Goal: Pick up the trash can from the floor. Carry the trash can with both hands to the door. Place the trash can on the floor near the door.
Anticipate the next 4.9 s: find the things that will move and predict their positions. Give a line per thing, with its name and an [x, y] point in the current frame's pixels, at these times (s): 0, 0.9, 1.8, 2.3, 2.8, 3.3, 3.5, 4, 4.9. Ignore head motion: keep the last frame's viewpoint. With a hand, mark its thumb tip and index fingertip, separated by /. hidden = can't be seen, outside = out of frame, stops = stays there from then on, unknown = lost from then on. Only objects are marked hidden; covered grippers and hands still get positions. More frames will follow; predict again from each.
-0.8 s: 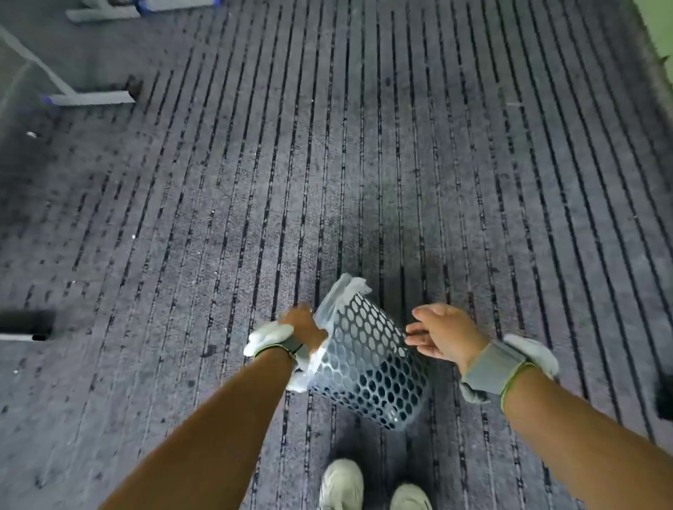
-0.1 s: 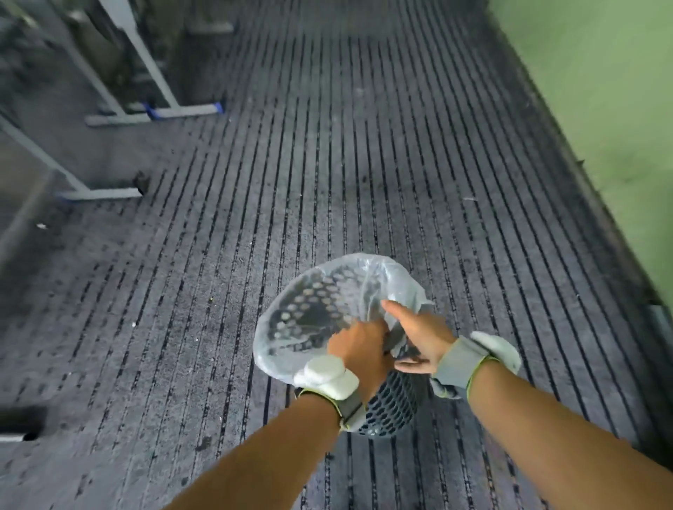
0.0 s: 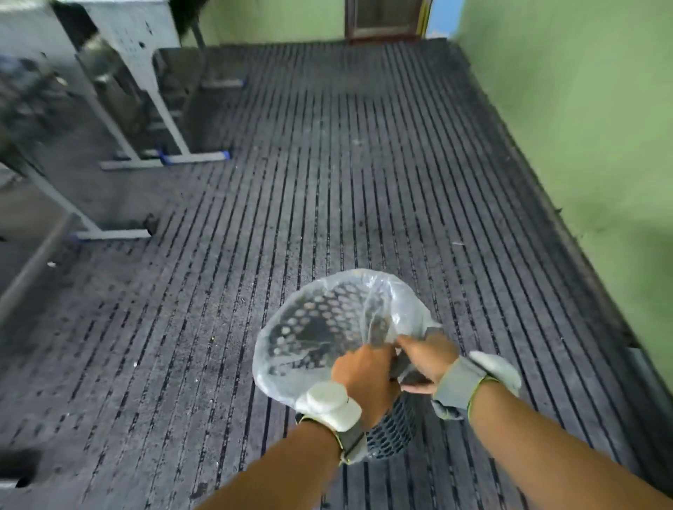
gray mesh trash can with plastic liner: [342, 352] outside outside outside outside outside outside outside [330, 19]
left hand: [389, 374]/[386, 358] outside outside outside outside outside outside outside [317, 21]/[318, 19]
right hand: [386, 333]/[394, 345] outside outside outside outside outside outside outside [344, 19]/[345, 23]

